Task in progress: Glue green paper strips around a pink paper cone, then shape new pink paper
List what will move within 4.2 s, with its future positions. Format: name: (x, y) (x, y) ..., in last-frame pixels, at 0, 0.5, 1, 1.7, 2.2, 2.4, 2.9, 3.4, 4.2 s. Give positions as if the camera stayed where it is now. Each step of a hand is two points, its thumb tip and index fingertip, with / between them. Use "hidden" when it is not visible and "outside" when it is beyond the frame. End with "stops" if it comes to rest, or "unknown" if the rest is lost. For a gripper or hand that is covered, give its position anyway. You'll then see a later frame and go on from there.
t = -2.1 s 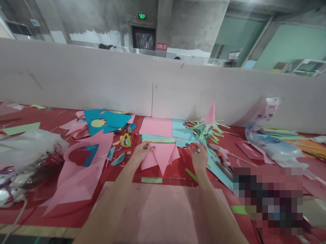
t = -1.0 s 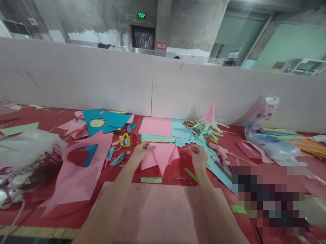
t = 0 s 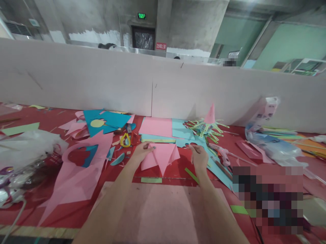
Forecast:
folded pink paper: (162, 155) (163, 156) (163, 156) (163, 156) (163, 157) (163, 157) (165, 154) (166, 153) (168, 152)
left hand: (156, 147)/(154, 144) (156, 148)/(155, 145) (156, 148)/(155, 145) (156, 148)/(155, 145) (157, 148)/(156, 145) (157, 149)/(156, 146) (155, 147)/(156, 146) (156, 149)/(158, 146) (155, 151)/(159, 149)
right hand: (191, 144)/(191, 147) (192, 145)/(191, 149) (182, 149)/(181, 148) (180, 151)/(176, 146) (180, 150)/(177, 148) (178, 151)/(176, 148) (180, 150)/(179, 150) stops

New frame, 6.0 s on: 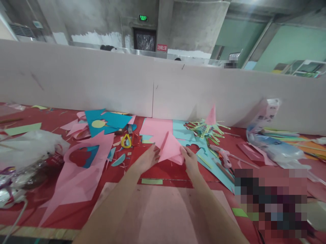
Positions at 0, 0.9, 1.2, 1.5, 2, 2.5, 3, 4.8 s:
folded pink paper: (169, 149) (171, 156) (172, 152) (169, 154) (170, 156) (170, 157) (169, 157) hidden
right hand: (182, 148)/(179, 147) (178, 149)/(176, 153) (180, 148)/(178, 152) (177, 148)/(175, 152) (179, 149)/(176, 149) (178, 149)/(176, 151) (178, 150)/(179, 155) (129, 140)/(131, 138)

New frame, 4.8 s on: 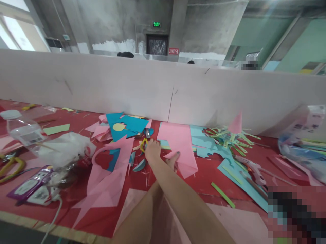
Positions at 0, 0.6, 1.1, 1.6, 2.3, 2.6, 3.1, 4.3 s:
folded pink paper: hidden hidden hidden hidden (192, 138) (200, 147) (200, 151) (200, 152)
yellow-handled scissors: (145, 142) (143, 143) (154, 152) (203, 155) (227, 152) stops
right hand: (149, 145)/(151, 143) (143, 144)/(152, 143) (149, 156)/(149, 152) (188, 161)/(191, 161) (213, 152)/(213, 158) (213, 152)/(214, 155) (209, 153)/(210, 155) (213, 153)/(215, 158)

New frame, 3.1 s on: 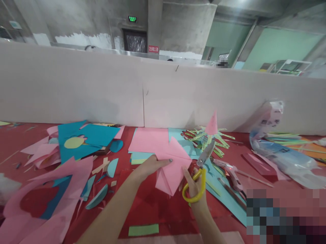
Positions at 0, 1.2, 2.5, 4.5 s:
folded pink paper: (173, 166) (173, 168) (171, 170) (162, 162)
left hand: (172, 161)/(173, 159) (173, 160)/(173, 160) (173, 161)/(171, 161) (154, 174)/(154, 173)
right hand: (183, 168)/(186, 168) (187, 168)/(190, 173) (190, 169)/(191, 172) unknown

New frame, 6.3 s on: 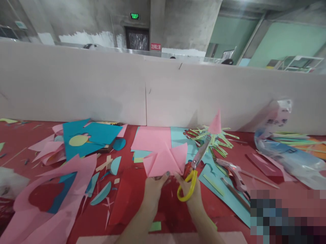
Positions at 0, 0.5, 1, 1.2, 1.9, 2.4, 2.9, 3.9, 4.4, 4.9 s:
yellow-handled scissors: (192, 171) (192, 171) (196, 171) (197, 172) (200, 170) (199, 171) (197, 172) stops
left hand: (168, 173)/(166, 169) (166, 169)/(165, 169) (162, 167)/(162, 172) (162, 167)/(162, 170) (159, 165)/(162, 164) (163, 167)/(164, 168) (166, 170)/(166, 168) (170, 174)/(168, 169) stops
right hand: (175, 172)/(182, 174) (177, 171)/(183, 174) (181, 169)/(186, 171) (181, 170)/(187, 172) (185, 168)/(191, 169) (183, 169)/(188, 169) (180, 170)/(189, 174) (175, 173)/(184, 175) stops

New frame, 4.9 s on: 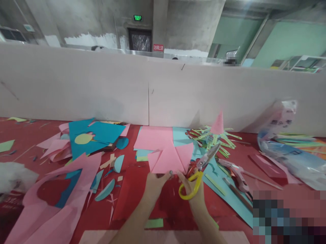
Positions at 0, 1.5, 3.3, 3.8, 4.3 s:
folded pink paper: (170, 159) (171, 161) (153, 119) (172, 132) (176, 132)
yellow-handled scissors: (197, 171) (203, 174) (177, 181) (181, 180) (185, 179)
left hand: (172, 171)/(170, 169) (172, 171)/(173, 168) (149, 128)/(146, 127) (162, 134)/(159, 131) (171, 142)/(171, 143)
right hand: (179, 171)/(187, 173) (185, 169)/(193, 176) (170, 177)/(174, 184) unknown

